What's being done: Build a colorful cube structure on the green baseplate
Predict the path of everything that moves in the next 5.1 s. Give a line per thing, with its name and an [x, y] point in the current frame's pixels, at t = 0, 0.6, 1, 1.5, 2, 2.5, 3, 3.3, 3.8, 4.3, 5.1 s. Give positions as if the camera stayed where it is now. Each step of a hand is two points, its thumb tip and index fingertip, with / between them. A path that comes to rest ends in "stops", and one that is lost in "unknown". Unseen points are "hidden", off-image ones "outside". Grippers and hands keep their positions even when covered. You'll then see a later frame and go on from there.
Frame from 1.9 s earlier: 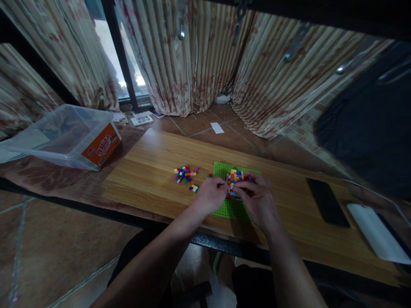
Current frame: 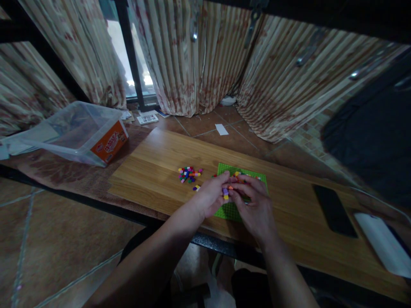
small light purple brick: [225, 192] hidden hidden hidden hidden hidden [222, 183] [225, 183] [218, 184] [218, 188] [218, 188]
small yellow brick: [226, 197] [214, 186] hidden hidden hidden hidden [224, 187] hidden hidden hidden hidden
left hand: [229, 173]/[237, 179] [221, 182]/[220, 173] [226, 183]/[227, 178] [234, 190]/[236, 192] [235, 195]/[237, 195] [234, 186]/[234, 190] [220, 160]/[231, 170] [226, 161]/[238, 170] [215, 160]/[226, 168] [224, 170]/[229, 176] [225, 173]/[229, 176]
right hand: [232, 191]/[228, 188] [248, 190]/[245, 189] [241, 191]/[238, 189] [252, 186]/[251, 186] [243, 184]/[249, 178] [242, 185]/[247, 178] [226, 191]/[225, 187] [226, 189]/[225, 189] [255, 187]/[252, 185] [244, 190]/[244, 193] [249, 184]/[251, 187]

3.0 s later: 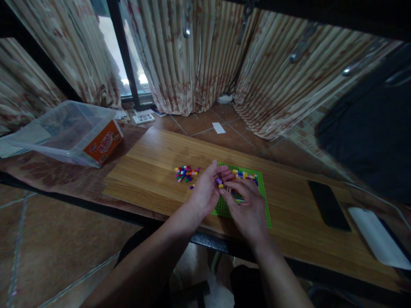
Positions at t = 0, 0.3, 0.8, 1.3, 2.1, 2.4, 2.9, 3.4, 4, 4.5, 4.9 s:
left hand: [217, 159]/[228, 169] [222, 159]/[234, 169] [212, 158]/[223, 167] [221, 169]/[226, 174] [222, 172]/[225, 174] [222, 172]/[225, 174] [221, 163]/[230, 172] [223, 159]/[236, 168] [212, 160]/[220, 166] [216, 163]/[222, 168] [216, 164]/[222, 169]
right hand: [222, 190]/[222, 186] [223, 188]/[222, 188] [251, 185]/[249, 183] [241, 188]/[241, 191] [246, 182]/[248, 185] [240, 182]/[248, 187] [246, 182]/[249, 186] [228, 188]/[223, 183] [247, 190]/[245, 191] [244, 190]/[242, 187] [256, 181]/[255, 177]

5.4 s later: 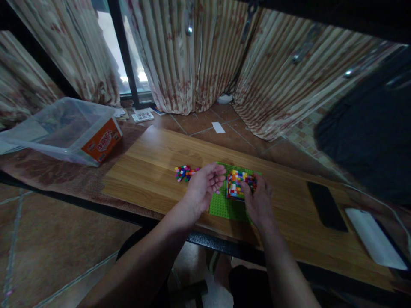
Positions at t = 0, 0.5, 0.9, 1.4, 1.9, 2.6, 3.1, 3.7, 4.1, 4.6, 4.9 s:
pile of small colorful bricks: [184, 173] [184, 173] [189, 173] [187, 174] [179, 177] hidden hidden hidden [199, 174] [210, 174] [210, 172]
left hand: [216, 164]/[223, 168] [199, 156]/[201, 158] [185, 171]/[187, 156] [186, 168]/[192, 160] [176, 162]/[180, 160] [196, 171]/[200, 169] [195, 170]/[200, 168] [192, 166]/[201, 169] [192, 165]/[201, 165] [187, 160]/[197, 161] [185, 158]/[195, 159]
right hand: [243, 181]/[252, 175] [256, 178]/[259, 170] [197, 188]/[209, 173] [184, 180]/[192, 163] [179, 181]/[184, 166] [192, 178]/[189, 174] [193, 178]/[192, 174] [193, 178]/[190, 178] [195, 172]/[193, 176] [217, 156]/[214, 168] [221, 150]/[214, 164]

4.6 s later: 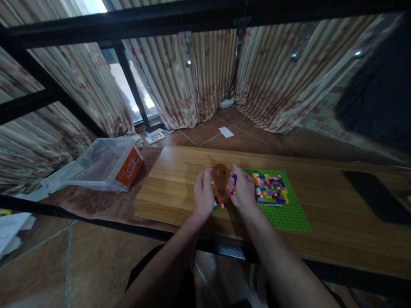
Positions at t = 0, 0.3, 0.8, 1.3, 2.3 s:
pile of small colorful bricks: [232, 183] [233, 182] [201, 185] [187, 183] [196, 186]
left hand: [206, 172]/[215, 171] [203, 171]/[214, 170] [199, 172]/[202, 168] [184, 172]/[183, 173] [192, 175]/[192, 173]
right hand: [234, 163]/[234, 175] [237, 156]/[233, 172] [209, 155]/[205, 166] [209, 151]/[211, 151] [227, 176]/[223, 178]

